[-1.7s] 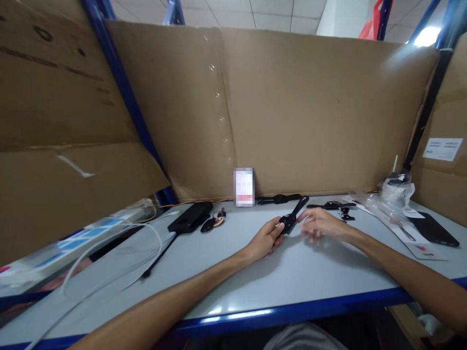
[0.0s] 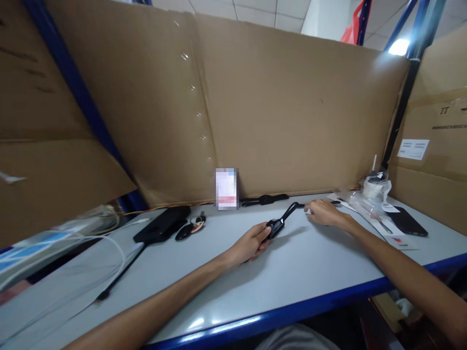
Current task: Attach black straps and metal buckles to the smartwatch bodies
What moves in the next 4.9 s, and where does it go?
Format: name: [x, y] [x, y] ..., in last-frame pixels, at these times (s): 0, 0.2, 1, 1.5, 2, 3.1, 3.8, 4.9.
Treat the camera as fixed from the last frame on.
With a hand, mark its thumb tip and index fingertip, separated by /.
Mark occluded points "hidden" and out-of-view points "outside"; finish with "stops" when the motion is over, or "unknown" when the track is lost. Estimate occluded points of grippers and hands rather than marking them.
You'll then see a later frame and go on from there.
black smartwatch with straps: [275, 227] [276, 228] [277, 232] [274, 236] [277, 236] [274, 236] [277, 241] [277, 241]
small silver screw: [308, 212] [308, 214] [271, 226] hidden hidden hidden hidden [275, 235]
left hand: [277, 227]/[269, 236] [277, 227]/[269, 237] [279, 229]/[271, 238] [280, 231]/[271, 240] [280, 244]/[278, 235] [280, 246]/[275, 241] [279, 249]/[275, 239] [277, 244]/[273, 240]
right hand: [310, 215]/[307, 214] [314, 217]/[306, 219] [276, 224]/[271, 227] [278, 227]/[273, 232] [277, 226]/[274, 232] [276, 229]/[275, 233] [280, 233]/[278, 235] [280, 232]/[275, 235]

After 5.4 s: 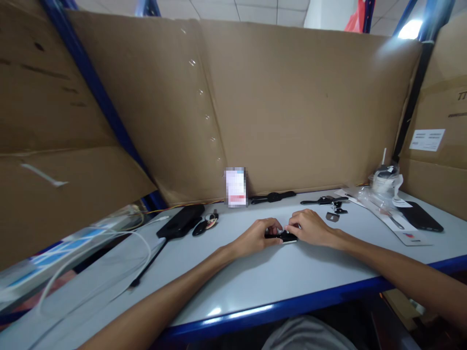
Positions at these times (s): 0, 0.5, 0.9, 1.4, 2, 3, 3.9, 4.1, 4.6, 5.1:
left hand: [283, 241]/[281, 235] [283, 241]/[280, 236] [282, 241]/[279, 236] [283, 240]/[278, 237] [283, 240]/[279, 236] [283, 241]/[280, 237] [283, 240]/[277, 236] [282, 241]/[278, 239] [282, 234]/[272, 241] [282, 232]/[270, 241]
right hand: [286, 227]/[293, 235] [285, 227]/[294, 236] [287, 226]/[296, 235] [285, 227]/[296, 236] [287, 226]/[292, 234] [295, 232]/[300, 234] [301, 235]/[298, 230] [297, 237]/[296, 235] [293, 233]/[304, 237] [293, 233]/[301, 238]

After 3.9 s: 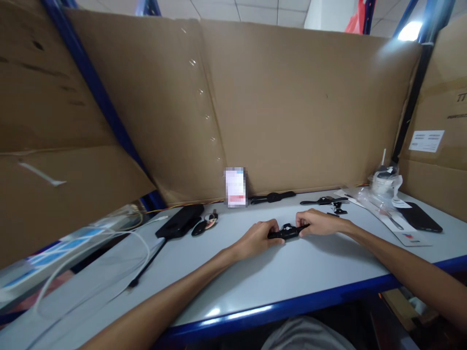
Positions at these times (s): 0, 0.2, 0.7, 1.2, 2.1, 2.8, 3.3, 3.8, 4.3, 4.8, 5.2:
right hand: [301, 236]/[298, 230] [296, 238]/[295, 235] [293, 233]/[304, 237] [293, 233]/[300, 239] [292, 227]/[294, 225] [288, 229]/[284, 231] [293, 222]/[284, 223] [290, 234]/[280, 229] [289, 234]/[280, 231] [288, 234]/[286, 229] [287, 236]/[287, 229]

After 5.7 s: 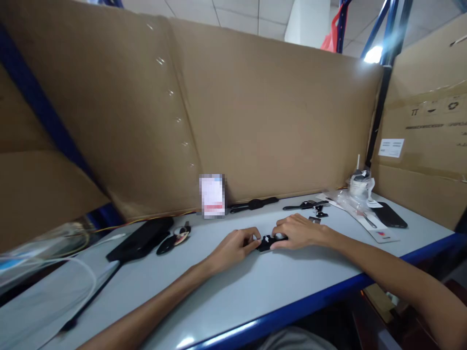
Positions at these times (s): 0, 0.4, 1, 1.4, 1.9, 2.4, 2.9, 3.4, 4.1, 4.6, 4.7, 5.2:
black smartwatch with straps: [267, 243] [269, 242] [261, 231] [261, 231] [258, 230] [261, 230] [261, 229] [264, 227] [284, 213] [307, 203] [305, 203] [301, 199]
black plastic buckle piece: hidden hidden hidden hidden hidden [323, 212] [313, 220] [301, 230] stops
small silver screw: [266, 238] [267, 237] [260, 226] [259, 227] [258, 227] [260, 226] [260, 226] [263, 224] [285, 211] [307, 201] [305, 200] hidden
left hand: [262, 239]/[258, 246] [260, 243]/[259, 243] [252, 239]/[251, 241] [252, 239]/[250, 241] [254, 238]/[251, 240] [250, 241]/[251, 241] [253, 239]/[255, 238] [251, 239]/[258, 236] [250, 229]/[254, 220] [251, 231]/[255, 225] [252, 231]/[256, 225] [253, 232]/[256, 229]
right hand: [272, 247]/[275, 237] [296, 203]/[299, 205] [321, 203]/[319, 202] [316, 201]/[310, 201] [312, 213]/[306, 214] [320, 199]/[318, 200] [303, 213]/[309, 212] [289, 222]/[288, 219] [306, 212]/[304, 212] [317, 207]/[315, 205] [312, 208]/[313, 206] [305, 205]/[309, 204]

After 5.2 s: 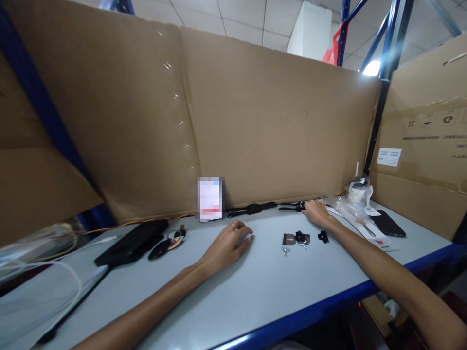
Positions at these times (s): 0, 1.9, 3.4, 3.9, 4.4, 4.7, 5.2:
black smartwatch with straps: hidden [250, 227] [245, 237] [248, 228] [253, 230] [257, 231] [253, 229]
square metal plate: [288, 239] [288, 239] [282, 235] [267, 228] [268, 233] [268, 234] [268, 242]
left hand: [250, 238]/[253, 235] [245, 234]/[251, 229] [244, 238]/[238, 246] [251, 229]/[250, 234] [255, 229]/[250, 238] [260, 232]/[255, 241] [258, 233]/[252, 239]
right hand: [303, 211]/[307, 210] [260, 221]/[255, 218] [281, 239]/[289, 233] [263, 230]/[269, 230] [260, 234]/[262, 232] [259, 237]/[261, 239] [266, 238]/[267, 239]

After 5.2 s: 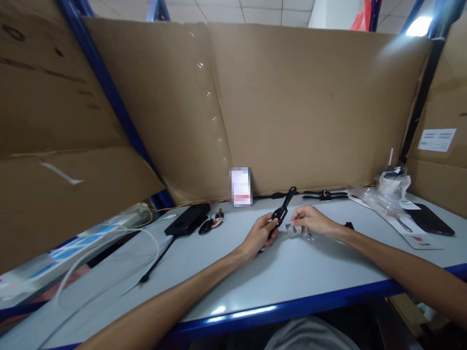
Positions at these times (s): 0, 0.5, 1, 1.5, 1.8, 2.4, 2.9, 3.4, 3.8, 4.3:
black smartwatch with straps: [279, 215] [279, 216] [277, 214] [283, 220] [283, 220] [285, 223] [285, 224] [283, 227] [286, 228] [286, 223]
square metal plate: [293, 228] [290, 229] [289, 217] [284, 218] [283, 218] [286, 221] [285, 221] [284, 224] hidden hidden
black plastic buckle piece: hidden hidden hidden hidden hidden [324, 226] [298, 210] [290, 222] [286, 224] [286, 222]
left hand: [284, 219]/[278, 224] [283, 219]/[278, 224] [280, 214]/[274, 222] [289, 222]/[286, 230] [286, 222]/[283, 229] [286, 226]/[280, 231] [287, 226]/[282, 232] [288, 225]/[284, 232] [292, 227]/[286, 232] [290, 223]/[286, 229]
right hand: [291, 225]/[292, 225] [288, 223]/[289, 224] [290, 219]/[295, 219] [288, 223]/[287, 223] [292, 220]/[290, 222] [323, 231]/[331, 227] [298, 212]/[302, 210] [291, 222]/[291, 222] [289, 222]/[288, 218] [292, 218]/[285, 221]

